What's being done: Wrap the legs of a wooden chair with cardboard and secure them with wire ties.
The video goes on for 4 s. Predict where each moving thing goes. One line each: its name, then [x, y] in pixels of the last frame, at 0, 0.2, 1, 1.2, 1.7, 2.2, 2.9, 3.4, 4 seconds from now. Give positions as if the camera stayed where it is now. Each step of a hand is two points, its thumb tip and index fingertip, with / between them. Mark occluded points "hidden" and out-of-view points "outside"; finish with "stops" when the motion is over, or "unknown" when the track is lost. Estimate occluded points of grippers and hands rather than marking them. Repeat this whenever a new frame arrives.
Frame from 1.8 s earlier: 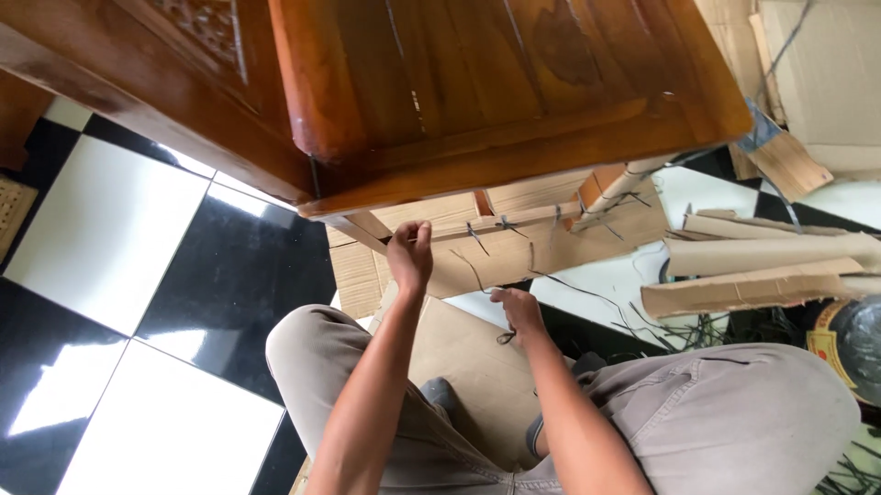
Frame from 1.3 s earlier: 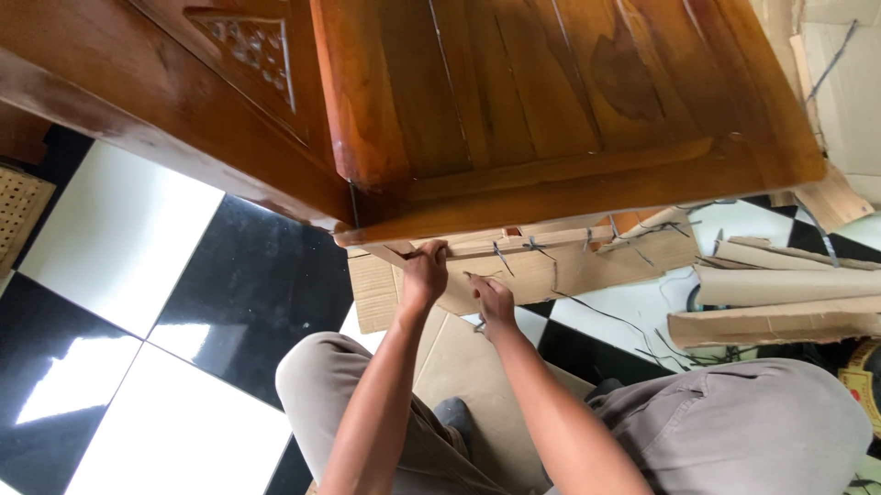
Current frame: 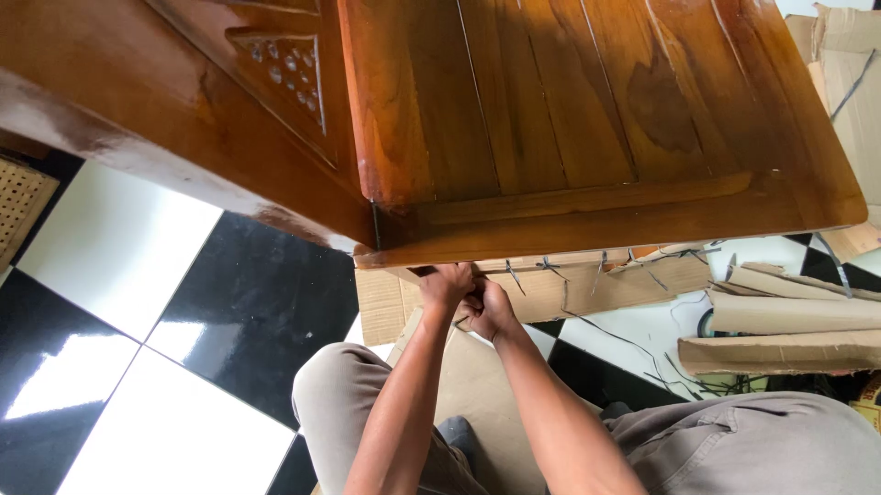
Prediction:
short dark grey tie: [475, 279] [476, 281] [473, 276] [474, 278] [478, 276] [477, 278] [455, 281] [458, 264] [462, 265]
left hand: [455, 265]/[458, 266] [453, 268]/[457, 270] [476, 258]/[465, 272] [471, 260]/[470, 262] [468, 267]/[454, 262] [463, 263]/[470, 274] [453, 261]/[448, 265] [459, 274]/[458, 272] [463, 272]/[461, 277]
right hand: [469, 281]/[477, 284] [471, 278]/[476, 282] [476, 284]/[473, 276] [480, 283]/[474, 276] [482, 277]/[485, 281] [480, 283]/[477, 282] [462, 298]/[451, 292] [459, 253]/[461, 252] [472, 246]/[462, 254]

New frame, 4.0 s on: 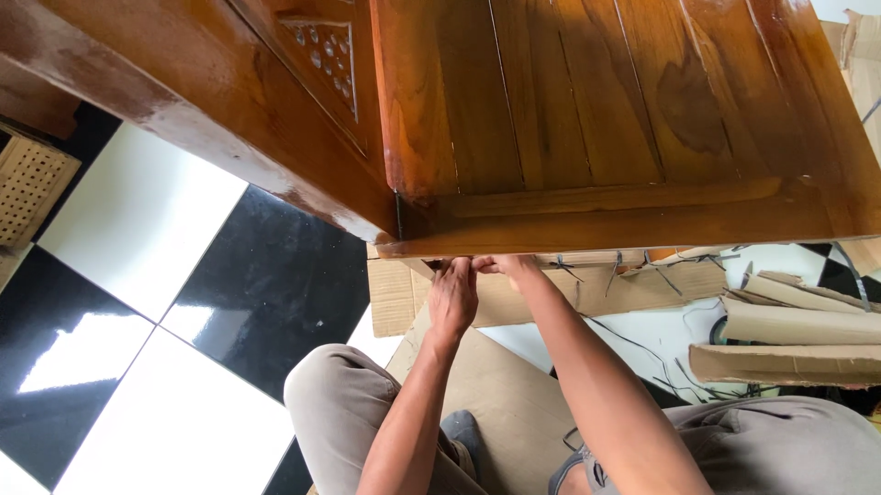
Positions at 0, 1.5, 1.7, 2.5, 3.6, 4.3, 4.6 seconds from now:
left hand: [474, 269]/[471, 275] [469, 276]/[466, 278] [473, 279]/[470, 280] [482, 287]/[481, 291] [466, 284]/[469, 286] [475, 254]/[475, 252] [469, 268]/[480, 261]
right hand: [482, 245]/[472, 252] [474, 302]/[474, 314] [478, 301]/[479, 319] [478, 273]/[484, 277] [485, 265]/[481, 261] [475, 272]/[475, 273] [481, 269]/[479, 273]

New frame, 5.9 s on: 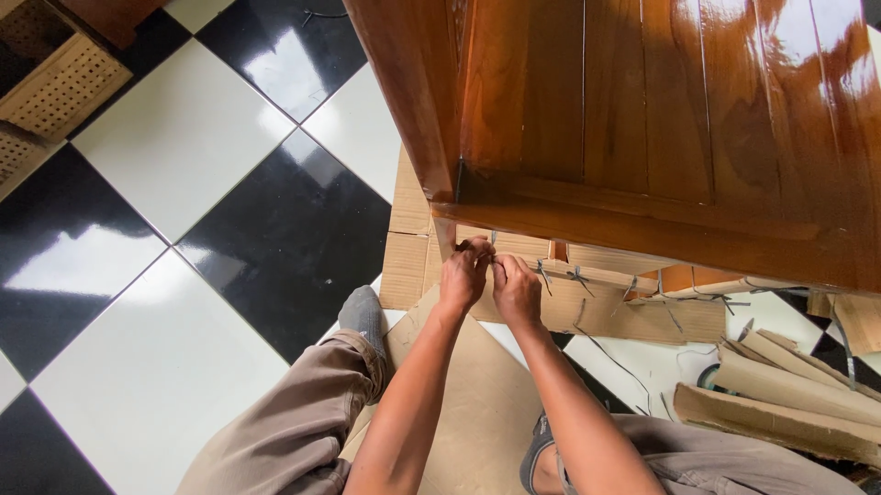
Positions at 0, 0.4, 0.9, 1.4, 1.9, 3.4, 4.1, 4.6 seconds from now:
left hand: [488, 256]/[494, 255] [478, 260]/[494, 259] [488, 266]/[488, 265] [483, 248]/[478, 251] [479, 247]/[481, 236] [485, 260]/[489, 255] stops
right hand: [495, 264]/[493, 262] [495, 267]/[489, 270] [497, 265]/[493, 267] [492, 272]/[493, 275] [494, 282]/[492, 276] [492, 258]/[490, 256] stops

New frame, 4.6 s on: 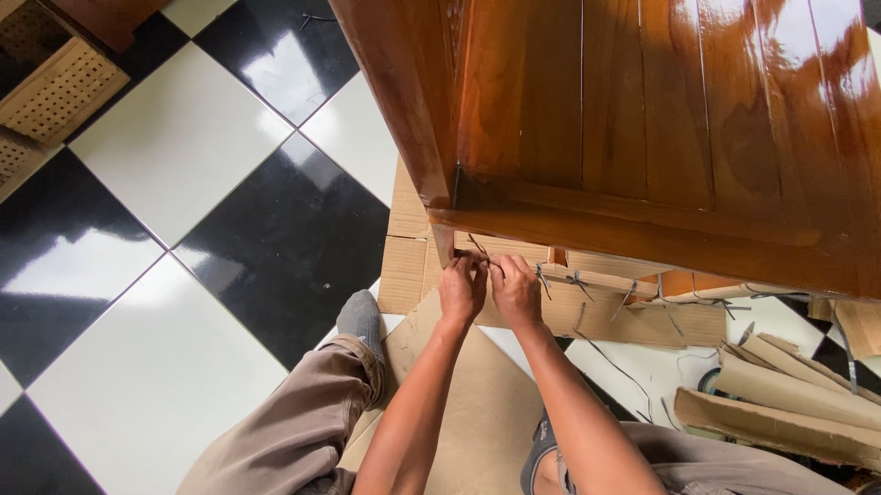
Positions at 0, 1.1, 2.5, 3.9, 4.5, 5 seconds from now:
right hand: [493, 265]/[489, 262] [496, 269]/[492, 267] [493, 269]/[489, 265] [490, 269]/[488, 266] [498, 273]/[499, 276] [500, 288]/[501, 290]

